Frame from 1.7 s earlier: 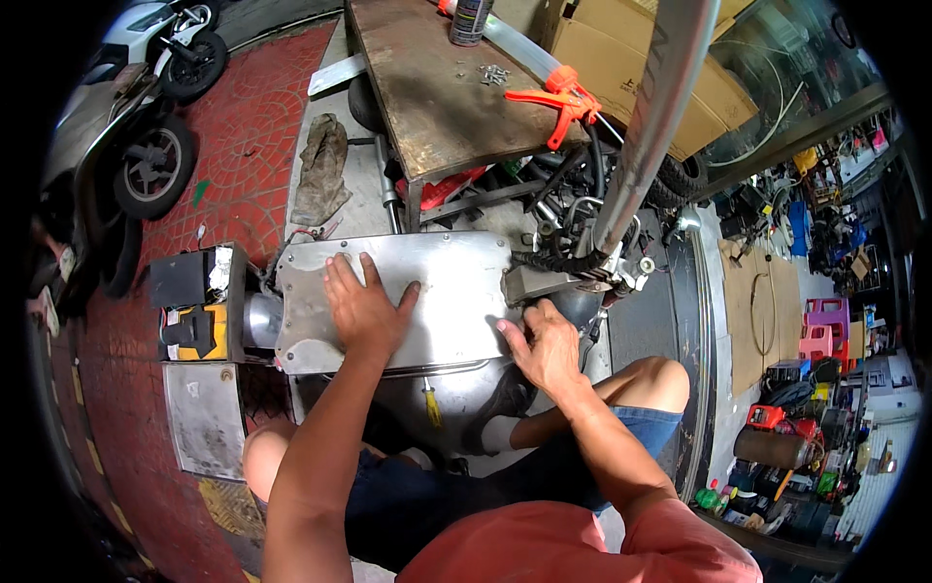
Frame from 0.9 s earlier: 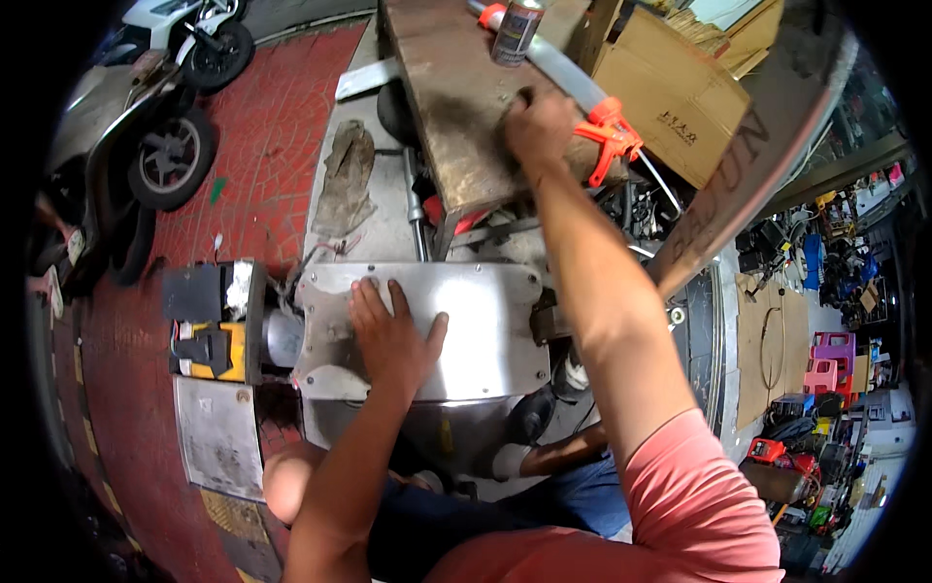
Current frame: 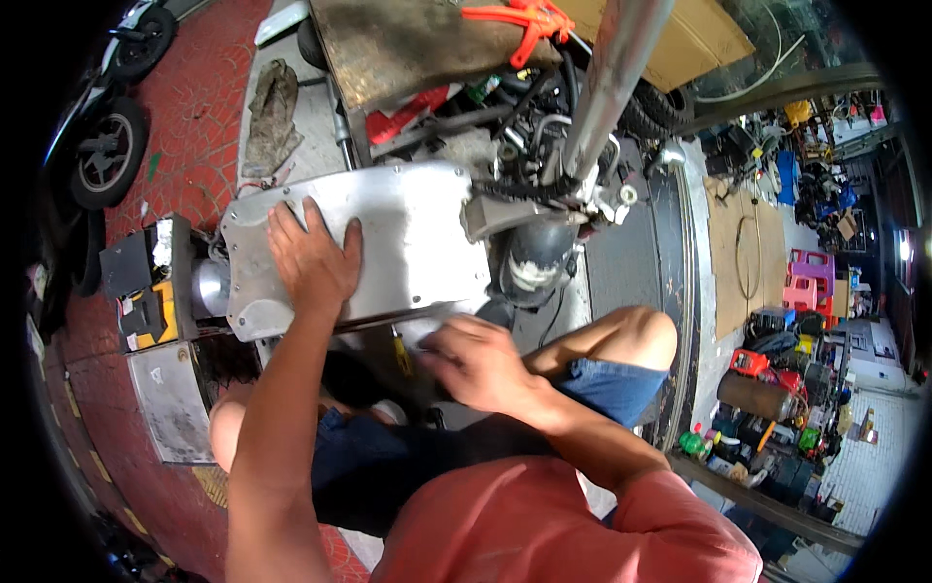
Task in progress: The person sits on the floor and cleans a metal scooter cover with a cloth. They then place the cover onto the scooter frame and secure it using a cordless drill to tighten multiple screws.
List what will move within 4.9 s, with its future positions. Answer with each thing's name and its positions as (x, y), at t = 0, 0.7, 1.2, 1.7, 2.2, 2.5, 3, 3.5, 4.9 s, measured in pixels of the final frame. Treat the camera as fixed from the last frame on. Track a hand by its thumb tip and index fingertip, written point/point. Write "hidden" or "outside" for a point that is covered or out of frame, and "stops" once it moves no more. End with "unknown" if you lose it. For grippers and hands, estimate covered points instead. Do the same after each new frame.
small metal screw: hidden hidden hidden outside outside (483, 69) (449, 279) (454, 159) hidden
right hand: (434, 355)/(433, 341) outside outside outside outside (664, 49)/(646, 49) (456, 274)/(463, 269) (437, 151)/(453, 153) (464, 151)/(469, 145)

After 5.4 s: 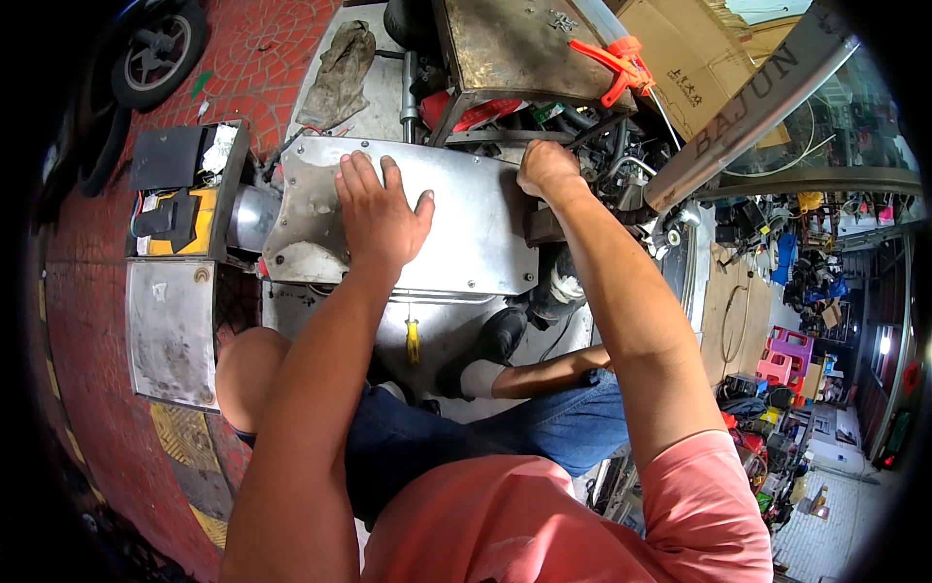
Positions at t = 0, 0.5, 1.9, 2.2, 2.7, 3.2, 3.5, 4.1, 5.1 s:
right hand: (532, 165)/(534, 160) (534, 169)/(535, 164) (527, 175)/(529, 166) (527, 176)/(530, 170) (523, 177)/(525, 170) (520, 174)/(524, 168) (516, 142)/(526, 140) (475, 42)/(504, 30) (487, 44)/(511, 33)

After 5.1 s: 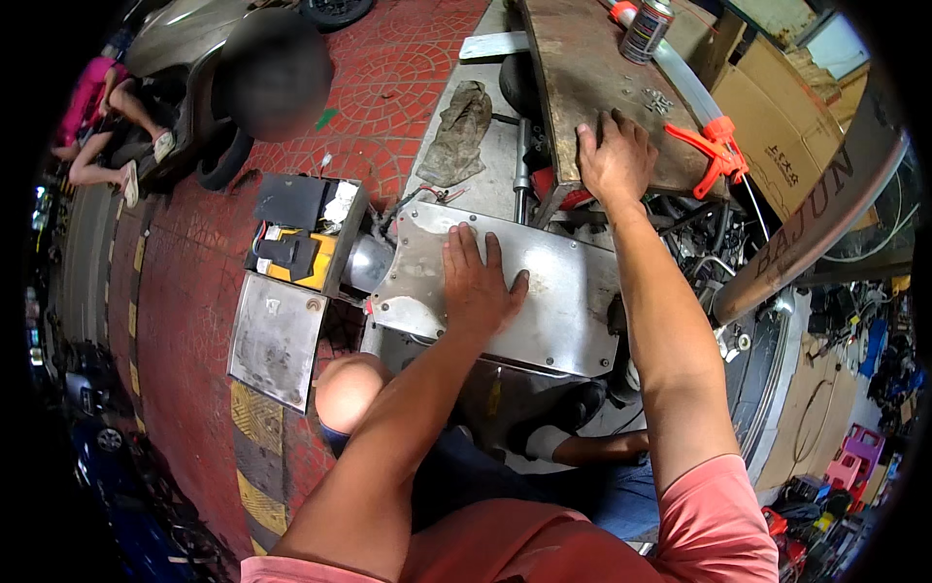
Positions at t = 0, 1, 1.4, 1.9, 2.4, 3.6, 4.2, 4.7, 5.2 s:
left hand: (521, 272)/(485, 232) (526, 287)/(517, 250) (522, 287)/(515, 250) unknown
right hand: (584, 128)/(608, 115) (581, 129)/(604, 118) (576, 130)/(600, 115) (576, 132)/(599, 115) (575, 133)/(599, 115) (626, 276)/(619, 262) (627, 268)/(620, 255) (628, 264)/(623, 260) (635, 257)/(635, 250)

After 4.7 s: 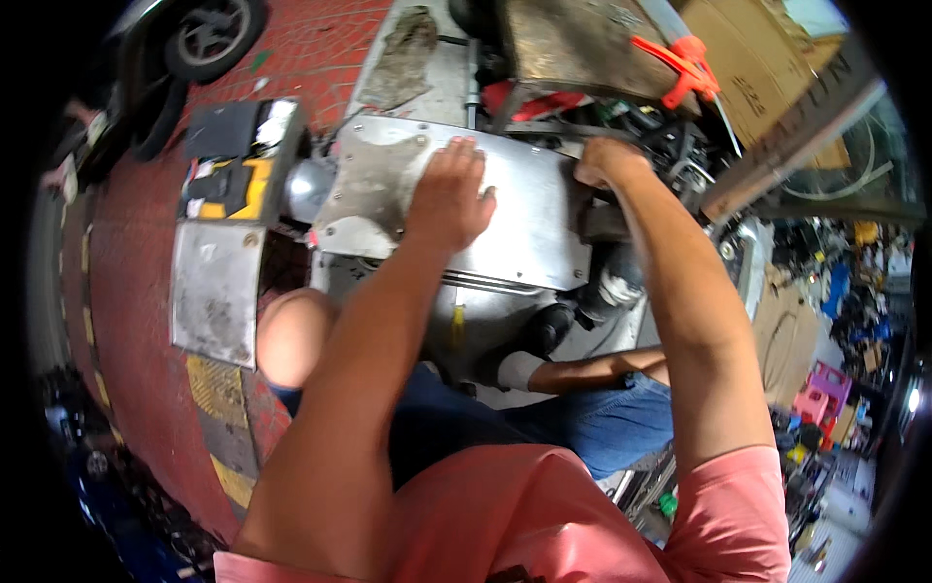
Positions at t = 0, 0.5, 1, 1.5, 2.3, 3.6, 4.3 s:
right hand: (599, 178)/(592, 176) (605, 172)/(603, 167) (603, 174)/(601, 167) (602, 173)/(602, 168) (560, 144)/(575, 132) (346, 218)/(350, 215) (352, 230)/(346, 223)

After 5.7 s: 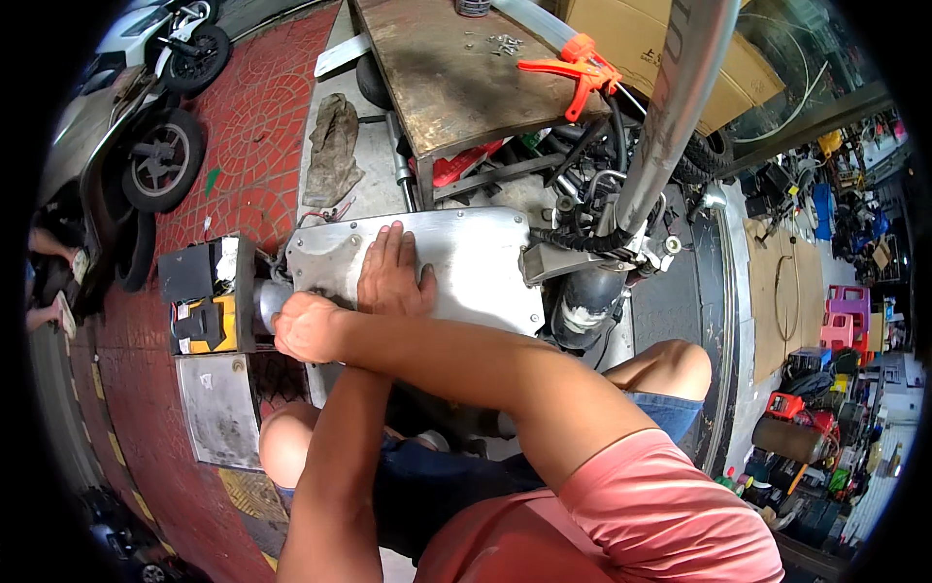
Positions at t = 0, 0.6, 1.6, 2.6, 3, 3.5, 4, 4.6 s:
left hand: (423, 269)/(405, 234) (412, 275)/(392, 239) (433, 264)/(412, 231) (439, 264)/(416, 231) (438, 268)/(417, 234) (441, 266)/(416, 233) (442, 264)/(427, 232) (441, 260)/(430, 229)
right hand: (289, 345)/(300, 338) (341, 317)/(343, 295) (544, 320)/(557, 313) (553, 316)/(564, 305) (550, 316)/(561, 303) (539, 308)/(546, 302) (315, 227)/(321, 224) (311, 233)/(316, 227)

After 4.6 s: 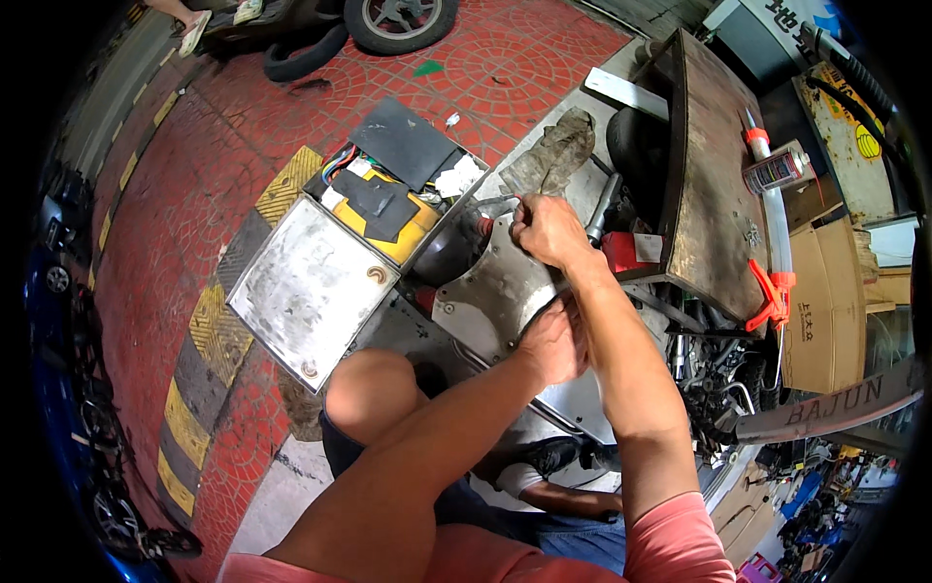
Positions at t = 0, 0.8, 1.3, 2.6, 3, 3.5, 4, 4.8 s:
left hand: (595, 340)/(604, 310) (597, 347)/(607, 312) (588, 344)/(597, 303) (578, 344)/(596, 306) (583, 342)/(591, 304) (581, 341)/(587, 301) (579, 339)/(585, 299) (577, 332)/(588, 295)
right hand: (521, 223)/(525, 220) (521, 222)/(523, 222) (508, 225)/(517, 218) (499, 219)/(515, 213) (744, 234)/(749, 236) (744, 237)/(745, 241) (732, 244)/(736, 243) (632, 437)/(640, 429)

